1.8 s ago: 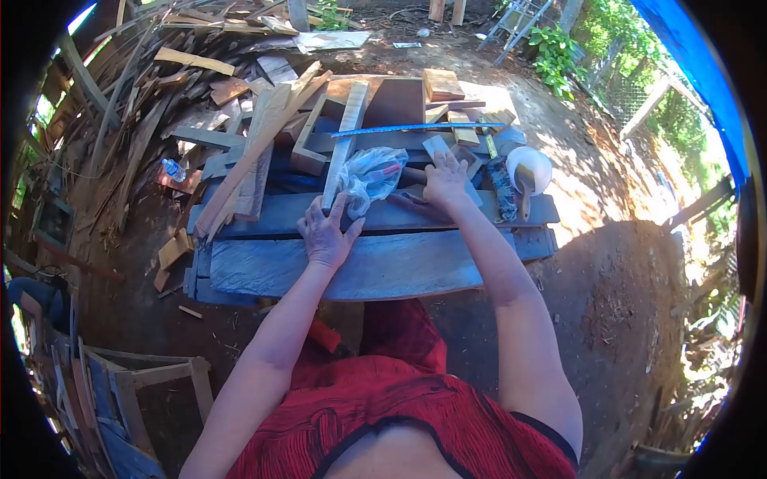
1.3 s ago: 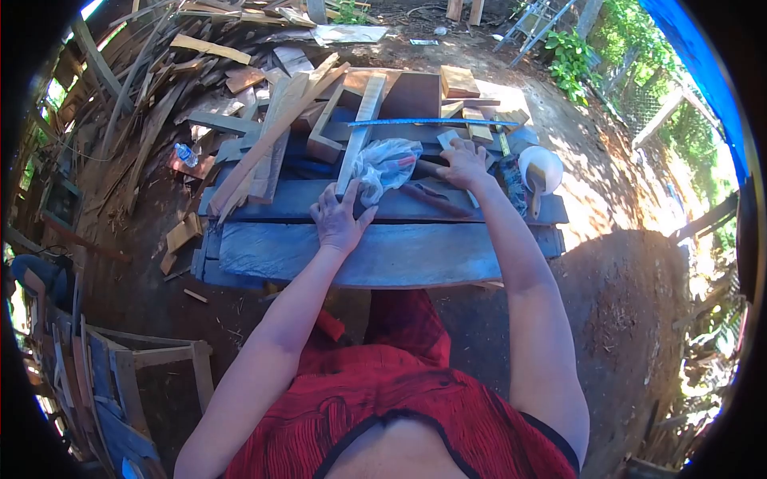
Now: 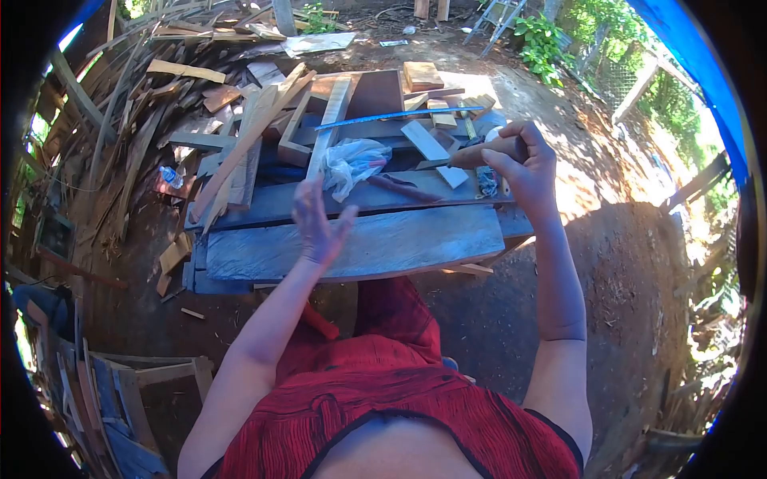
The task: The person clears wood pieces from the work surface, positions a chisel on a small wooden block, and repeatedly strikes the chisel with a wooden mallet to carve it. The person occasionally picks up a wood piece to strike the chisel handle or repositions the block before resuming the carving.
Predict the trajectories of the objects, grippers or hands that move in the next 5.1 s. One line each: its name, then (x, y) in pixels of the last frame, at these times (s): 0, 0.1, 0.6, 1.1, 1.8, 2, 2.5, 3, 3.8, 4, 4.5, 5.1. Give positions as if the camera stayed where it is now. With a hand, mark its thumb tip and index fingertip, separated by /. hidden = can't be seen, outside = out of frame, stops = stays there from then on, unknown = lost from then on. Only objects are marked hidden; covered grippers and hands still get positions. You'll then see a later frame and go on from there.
wooden-handled chisel: (479, 154) (456, 163) (331, 225) (310, 239) (297, 232) (269, 208) (250, 229) (245, 216) (247, 247) (248, 246) (246, 250) (251, 246)
small hollowed wooden block: (440, 143) (440, 143) (440, 143) (440, 143) (433, 139) (401, 179) (343, 248) stops
long reddish wooden strip: (246, 139) (246, 139) (246, 139) (246, 139) (246, 139) (246, 139) (246, 139) (246, 139) (241, 156) (218, 152) (215, 193) (224, 191)
short pale wooden plank: (431, 151) (431, 151) (426, 148) (403, 163) stops
left hand: (355, 208)/(321, 175) (398, 222)/(363, 171) (364, 223)/(352, 211) (345, 225)/(334, 219) (328, 217)/(316, 214) (285, 191)/(279, 190) (261, 210)/(259, 212) (257, 199)/(254, 205) (264, 233)/(253, 234) (264, 234)/(256, 237) (264, 236)/(254, 239) (269, 233)/(258, 233)
right hand: (490, 149)/(501, 137) (463, 161)/(469, 138) (429, 175)/(436, 141) (419, 181)/(426, 162) (435, 152)/(449, 134) (408, 197)/(411, 167) (352, 266)/(346, 228) (352, 264)/(338, 228) (225, 167)/(208, 165) (199, 180)/(187, 177) (203, 223)/(191, 219) (237, 137)/(251, 119)

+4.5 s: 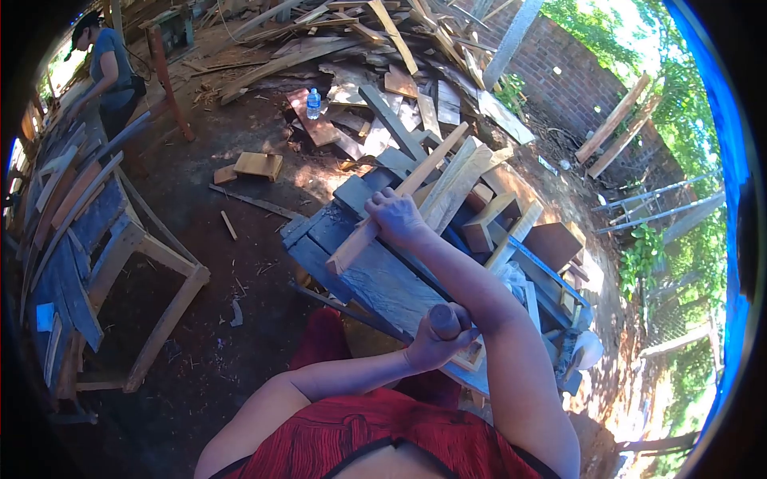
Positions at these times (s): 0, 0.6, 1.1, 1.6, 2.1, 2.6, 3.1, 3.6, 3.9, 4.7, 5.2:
wooden-handled chisel: (446, 325) (448, 322) (447, 324) (461, 326) (499, 332) (506, 330) (502, 325) (497, 326) (500, 321) (499, 321) (460, 299)
thick reddish-brown wood piece (mallet): hidden hidden (501, 198) (547, 225) (584, 330) (627, 317) (601, 281) (530, 320) (561, 297) (550, 316) (509, 375)
left hand: (476, 334)/(467, 329) (475, 330)/(468, 322) (476, 328)/(470, 321) (489, 333)/(482, 326) (521, 344)/(514, 341) (525, 346)/(516, 346) (521, 341)/(514, 340) (517, 336)/(509, 338) (518, 338)/(511, 340) (516, 338)/(511, 336) (482, 289)/(475, 291)
right hand: (378, 226)/(372, 211) (459, 184)/(476, 178) (473, 183)/(481, 186) (580, 240)/(568, 244) (592, 343)/(587, 321) (603, 366)/(641, 305) (570, 347)/(608, 274) (540, 352)/(543, 307) (549, 348)/(575, 280) (552, 353)/(566, 297) (499, 396)/(521, 372)

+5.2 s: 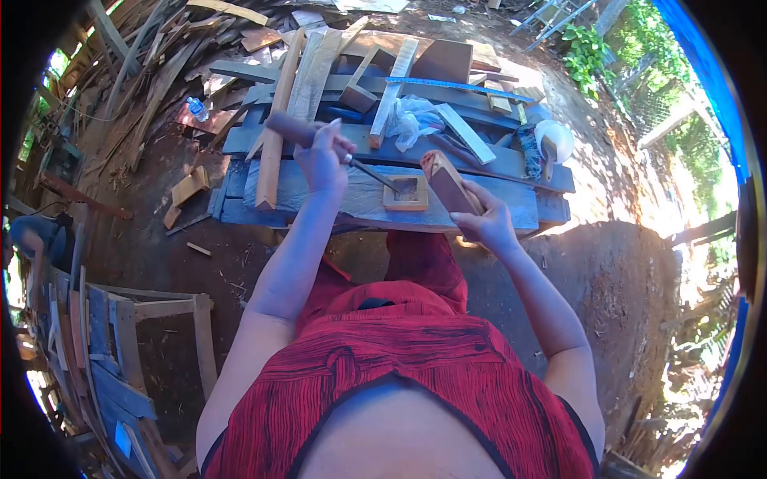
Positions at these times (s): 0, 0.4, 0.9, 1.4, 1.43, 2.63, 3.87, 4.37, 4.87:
wooden-handled chisel: (321, 144) (425, 123) (475, 151) (487, 160) (488, 162) (482, 176) (329, 138) (336, 143) (339, 136)
thick reddish-brown wood piece (mallet): (451, 189) (452, 199) (582, 150) (646, 177) (645, 175) hidden (479, 106) (243, 43) (206, 31)
left hand: (334, 121)/(330, 128) (452, 136)/(442, 132) (488, 161)/(477, 151) (492, 172)/(486, 160) (493, 172)/(486, 161) (490, 188)/(488, 171) (359, 133)/(351, 135) (368, 136)/(364, 143) (373, 137)/(364, 142)
right hand: (455, 215)/(465, 180) (454, 227)/(464, 196) (563, 194)/(570, 174) (632, 203)/(640, 186) (617, 203)/(628, 182) unknown

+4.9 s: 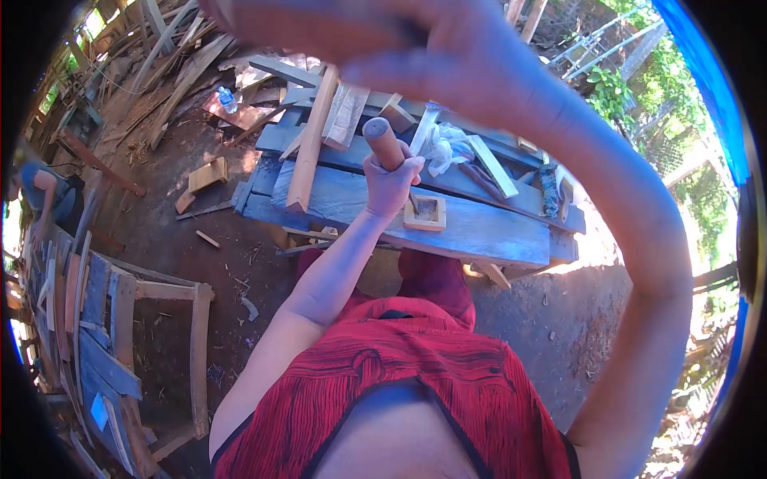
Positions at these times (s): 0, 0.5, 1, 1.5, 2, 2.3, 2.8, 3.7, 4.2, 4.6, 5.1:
wooden-handled chisel: (389, 153) (398, 163) (393, 153) (458, 158) (501, 229) (505, 226) (504, 205) (502, 208) (501, 213) (497, 209) (493, 213)
thick reddish-brown wood piece (mallet): (314, 24) (375, 120) (432, 93) (471, 223) (499, 257) (502, 260) (623, 234) (645, 242) (588, 228) (588, 224) (551, 214)
left hand: (421, 159)/(413, 163) (425, 158)/(417, 161) (423, 157)/(415, 157) (477, 176)/(471, 172) (508, 240)/(512, 222) (513, 235)/(515, 218) (512, 216)/(512, 201) (507, 218)/(508, 203) (505, 223)/(505, 208) (501, 219)/(502, 202) (498, 224)/(499, 209)
right hand: (375, 102)/(349, 63) (416, 137)/(379, 103) (462, 139)/(446, 78) (469, 252)/(480, 223) (492, 261)/(495, 242) (498, 261)/(506, 239) (607, 252)/(616, 238) (608, 259)/(616, 242) (587, 259)/(596, 241) (583, 257)/(595, 241) (559, 253)/(570, 229)

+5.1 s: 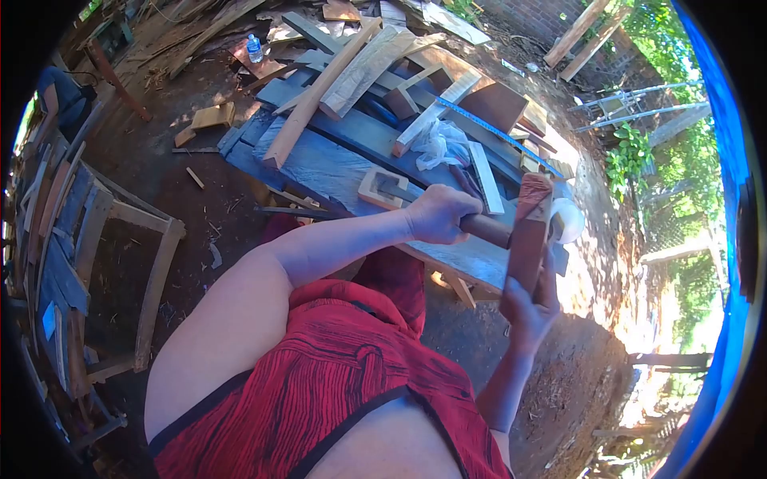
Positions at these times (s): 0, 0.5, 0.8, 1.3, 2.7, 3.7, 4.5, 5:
wooden-handled chisel: (465, 220) (459, 201) (378, 111) (336, 108) (348, 114) (348, 119) (359, 120) (357, 114)
thick reddish-brown wood piece (mallet): (527, 239) (526, 249) (520, 267) (501, 253) (281, 33) outside outside (436, 119)
left hand: (468, 234)/(472, 218) (464, 214)/(467, 196) (409, 125)/(399, 121) (361, 102)/(355, 106) (375, 125)/(364, 125) (376, 127)/(367, 128) (387, 132)/(378, 131) (386, 130)/(376, 126)
right hand: (524, 284)/(544, 262) (511, 280)/(537, 252) (510, 291)/(535, 268) (489, 280)/(517, 257) (303, 76)/(289, 26) (329, 26)/outside (328, 23)/outside (435, 163)/(455, 120)

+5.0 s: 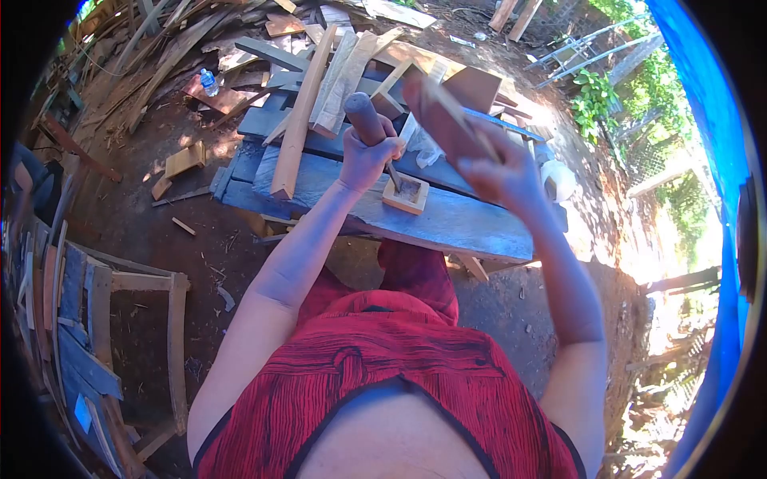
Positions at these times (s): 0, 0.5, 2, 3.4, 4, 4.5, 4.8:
wooden-handled chisel: (372, 132) (412, 141) (478, 173) (484, 186) (478, 187) stops
thick reddish-brown wood piece (mallet): (453, 126) (449, 213) (567, 198) (602, 216) (580, 191) (630, 210) (588, 193)
left hand: (403, 142)/(393, 141) (440, 163)/(431, 154) (486, 190)/(487, 177) (488, 202)/(489, 188) (480, 200)/(481, 186) stops
right hand: (464, 167)/(468, 122) (450, 246)/(459, 211) (547, 227)/(562, 200) (563, 233)/(575, 215) (569, 232)/(578, 206) (602, 234)/(617, 210) (525, 258)/(513, 224)

